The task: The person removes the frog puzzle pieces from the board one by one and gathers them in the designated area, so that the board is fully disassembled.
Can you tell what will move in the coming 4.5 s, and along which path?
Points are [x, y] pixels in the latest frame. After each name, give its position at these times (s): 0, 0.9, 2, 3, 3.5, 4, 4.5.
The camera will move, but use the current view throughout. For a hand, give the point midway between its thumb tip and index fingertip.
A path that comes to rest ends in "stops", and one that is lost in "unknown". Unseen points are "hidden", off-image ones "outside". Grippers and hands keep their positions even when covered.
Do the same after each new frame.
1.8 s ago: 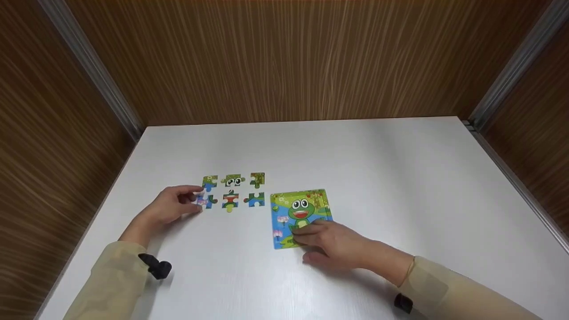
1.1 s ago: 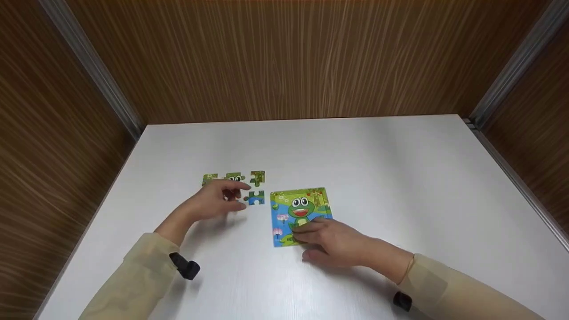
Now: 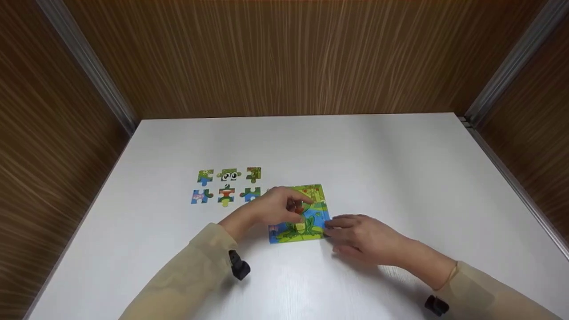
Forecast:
left hand: [313, 210] [318, 216] [317, 217] [319, 215] [318, 212] [322, 220] [319, 212]

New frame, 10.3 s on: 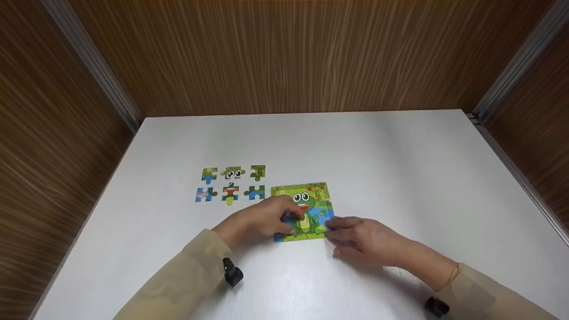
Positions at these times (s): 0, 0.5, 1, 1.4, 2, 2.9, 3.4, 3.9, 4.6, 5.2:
green frog belly puzzle piece: [304, 223] [304, 223] [303, 223] [305, 223] [305, 224] [303, 221] [281, 209] [249, 204] [226, 216] [227, 218]
left hand: [304, 224] [303, 224] [303, 224] [303, 223] [308, 227] [304, 221] [283, 209] [252, 203] [227, 214] [229, 217]

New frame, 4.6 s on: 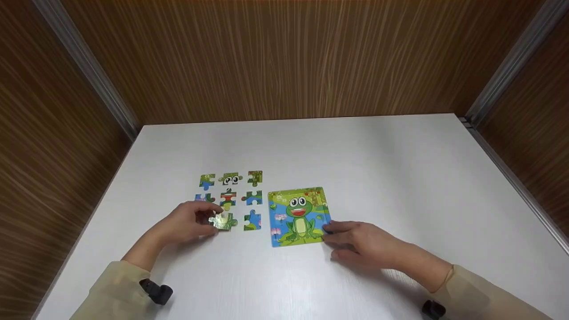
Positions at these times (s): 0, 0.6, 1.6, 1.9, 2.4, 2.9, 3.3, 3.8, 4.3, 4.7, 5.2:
blue corner puzzle piece with lily pad: [282, 233] [282, 233] [282, 233] [282, 233] [282, 233] [282, 233] [281, 230] [281, 230] [281, 229] [282, 228] [268, 220]
left hand: [225, 220] [226, 223] [252, 214] [276, 219] [290, 229] [290, 229] [290, 230] [290, 228] [290, 227] [290, 227] [274, 218]

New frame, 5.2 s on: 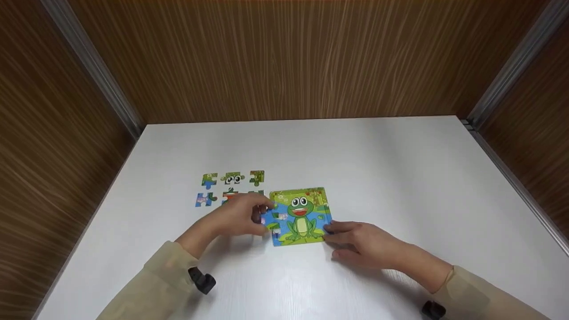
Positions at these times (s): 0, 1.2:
blue corner puzzle piece with lily pad: [269, 220] [209, 218]
left hand: [275, 218] [215, 215]

